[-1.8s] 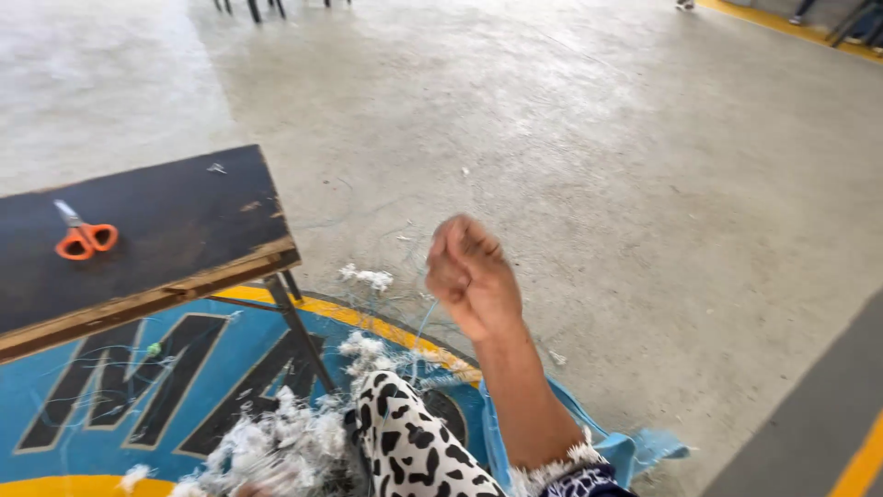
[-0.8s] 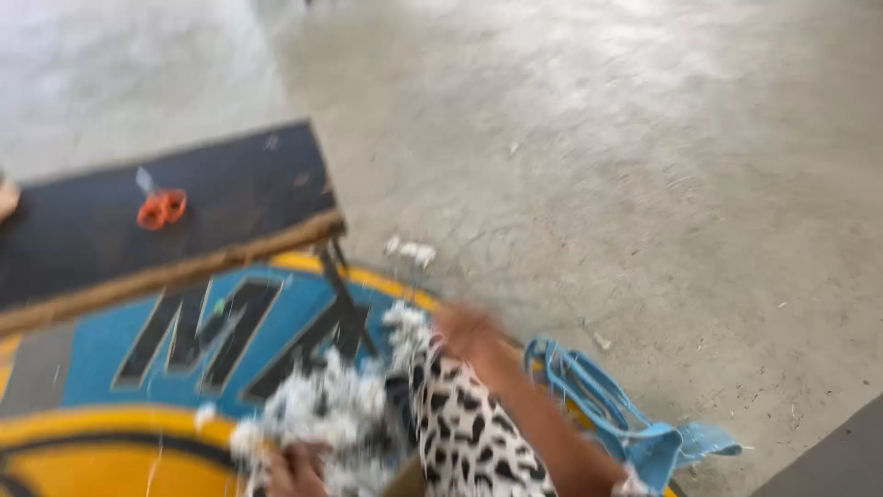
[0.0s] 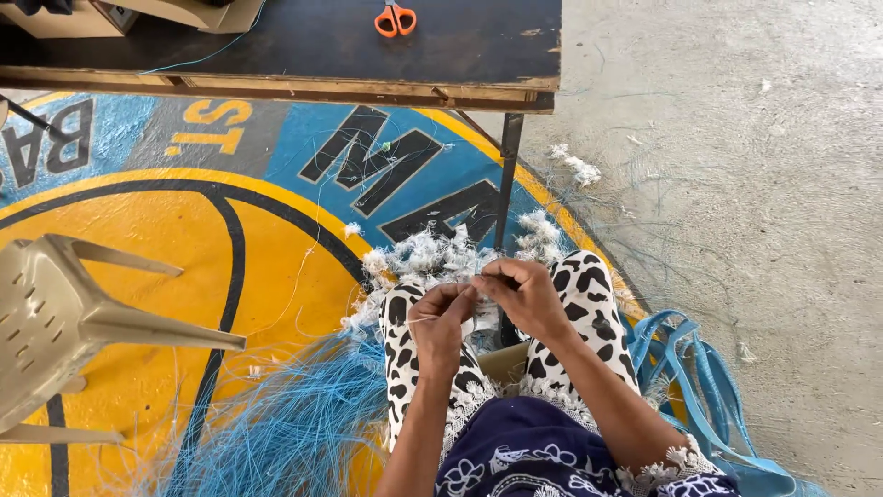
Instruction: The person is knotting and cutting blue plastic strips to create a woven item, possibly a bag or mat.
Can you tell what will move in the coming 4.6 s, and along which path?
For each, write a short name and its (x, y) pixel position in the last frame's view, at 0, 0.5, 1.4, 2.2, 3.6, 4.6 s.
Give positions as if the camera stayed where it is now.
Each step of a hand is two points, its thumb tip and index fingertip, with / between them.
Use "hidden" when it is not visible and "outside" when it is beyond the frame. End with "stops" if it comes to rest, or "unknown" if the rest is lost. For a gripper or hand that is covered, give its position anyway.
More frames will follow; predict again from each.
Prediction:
bunch of thin blue plastic strands: (470, 286) (467, 289) (492, 287) (661, 254) (742, 214) (467, 316)
left hand: (470, 291)/(472, 288) (452, 286)/(456, 288) (482, 284)/(495, 288) (535, 300)/(539, 307) (550, 329)/(558, 336) (455, 298)/(456, 302)
right hand: (477, 282)/(477, 280) (471, 292)/(474, 287) (509, 264)/(506, 287) (848, 208)/(844, 243) outside (472, 323)/(485, 315)

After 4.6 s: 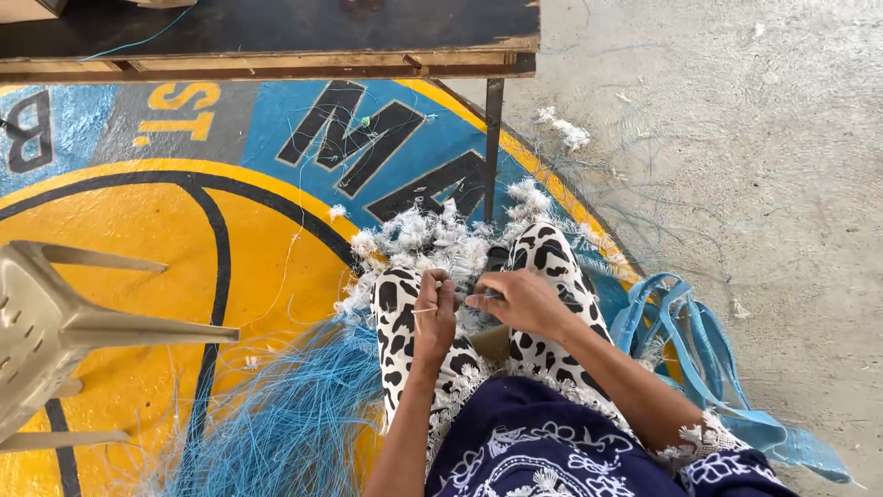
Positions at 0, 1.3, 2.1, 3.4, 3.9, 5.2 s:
bunch of thin blue plastic strands: (462, 297) (452, 284) (452, 277) (442, 276) (438, 271) (605, 250)
left hand: (449, 279)/(450, 284) (430, 284)/(438, 286) (409, 280)/(415, 283) (437, 286)/(429, 278) (447, 287)/(435, 259) (593, 301)/(554, 230)
right hand: (467, 304)/(481, 296) (464, 274)/(466, 271) (468, 251)/(468, 274) (444, 285)/(444, 268) (442, 277)/(439, 273) (728, 125)/(694, 176)

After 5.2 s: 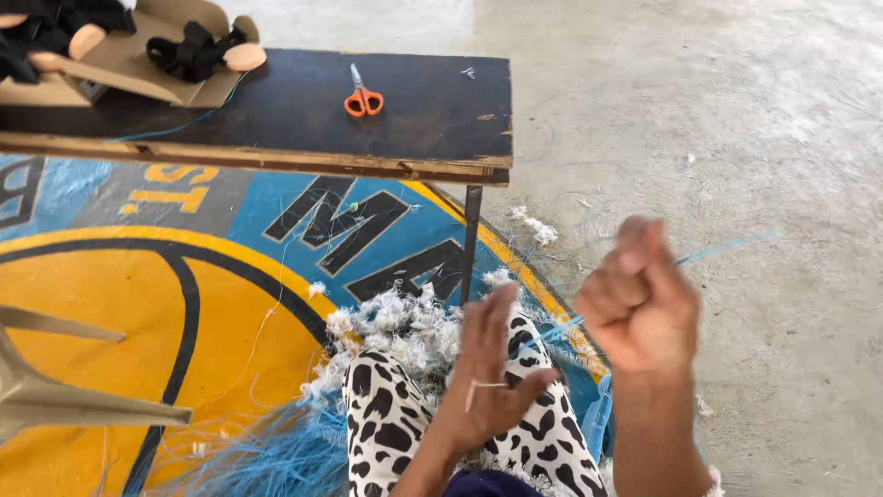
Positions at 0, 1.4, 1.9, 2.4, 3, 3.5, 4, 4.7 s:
bunch of thin blue plastic strands: (573, 324) (475, 346) (527, 329) (495, 337) (449, 349) (448, 328) (452, 333) (310, 338)
left hand: (562, 372)/(528, 305) (488, 337)/(497, 340) (469, 330)/(462, 355) (481, 423)/(468, 427) (456, 369)/(474, 370) (455, 356)/(473, 366) (451, 359)/(470, 373) (163, 454)/(181, 431)
right hand: (663, 231)/(640, 268) (497, 341)/(493, 330) (624, 315)/(621, 317) (535, 338)/(556, 293) (458, 336)/(460, 353) (469, 322)/(458, 298) (476, 326)/(454, 303) (480, 249)/(467, 255)

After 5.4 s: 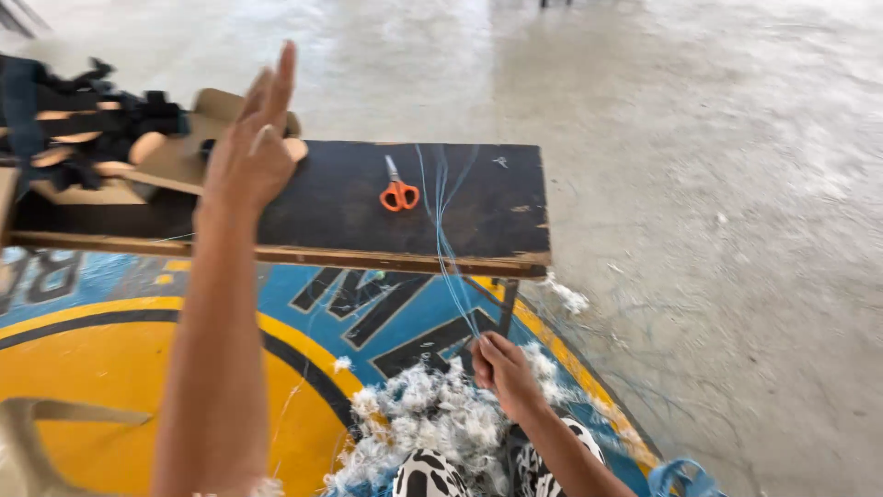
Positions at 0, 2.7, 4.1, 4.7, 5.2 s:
wide blue woven strap: (683, 482) (599, 453) hidden (504, 488) (519, 484)
bunch of thin blue plastic strands: (446, 248) (422, 204) stops
single blue plastic strand: hidden hidden (412, 208) (370, 237) (373, 286)
left hand: (290, 146)/(298, 139) outside/(454, 438) unknown
right hand: (486, 338)/(477, 355) (611, 451)/(603, 418) (376, 243)/(372, 240) (389, 248)/(375, 244) (376, 302)/(368, 302)

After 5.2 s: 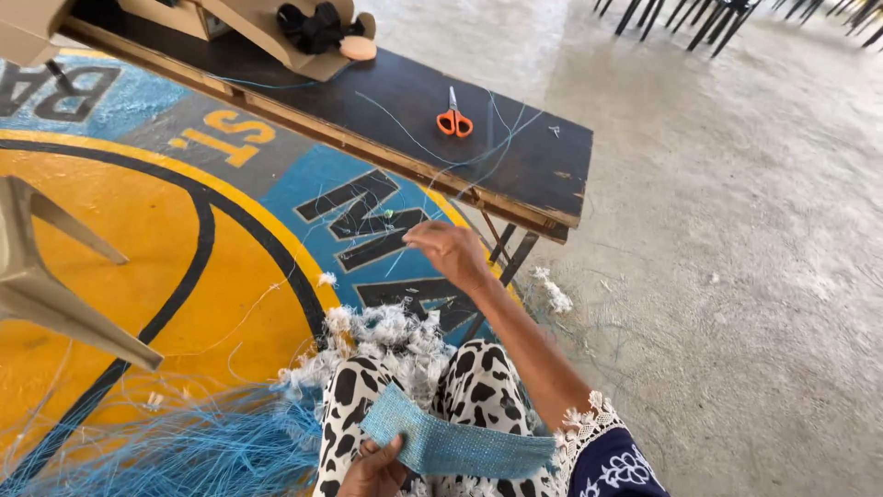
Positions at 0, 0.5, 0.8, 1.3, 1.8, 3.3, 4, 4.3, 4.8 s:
wide blue woven strap: (497, 453) (484, 445) (490, 428) (505, 423) (432, 405) (373, 388) (367, 367) (376, 368) (440, 376)
single blue plastic strand: (414, 228) (415, 272) (422, 323) (433, 400) (422, 393) (373, 388) (367, 367) (395, 369) (449, 372)
left hand: (396, 439)/(387, 435) (386, 435)/(392, 419) (372, 415)/(369, 415) (371, 411)/(368, 421) (391, 388)/(390, 383) (249, 347)/(242, 345) (186, 303)/(171, 298) (459, 377)/(441, 346) (437, 358)/(424, 356)
right hand: (413, 244)/(406, 241) (385, 373)/(361, 380) unknown

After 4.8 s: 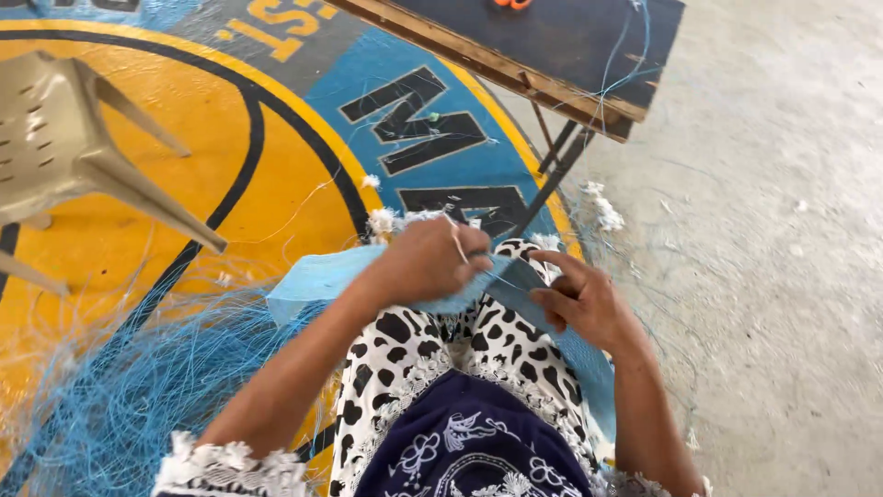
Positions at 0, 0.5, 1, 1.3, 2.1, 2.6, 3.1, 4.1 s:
wide blue woven strap: (490, 283) (463, 327) (468, 319) (476, 318) (470, 312) (435, 302) (477, 309) (493, 301)
single blue plastic strand: (499, 280) (470, 326) (468, 324) (482, 328) (486, 311) (449, 304) (471, 298) (519, 285)
left hand: (488, 263)/(475, 261) (406, 287)/(395, 294) (402, 318)/(393, 310) (443, 345)/(448, 309) (434, 309)/(433, 300) (343, 277)/(337, 260) (546, 315)/(533, 313) (531, 317)/(530, 257)
right hand: (529, 297)/(527, 261) (526, 343)/(547, 349) (528, 329)/(525, 326) (518, 329)/(520, 327) (534, 323)/(530, 327) (554, 335)/(558, 337) (554, 316)/(556, 317) (534, 301)/(539, 307)

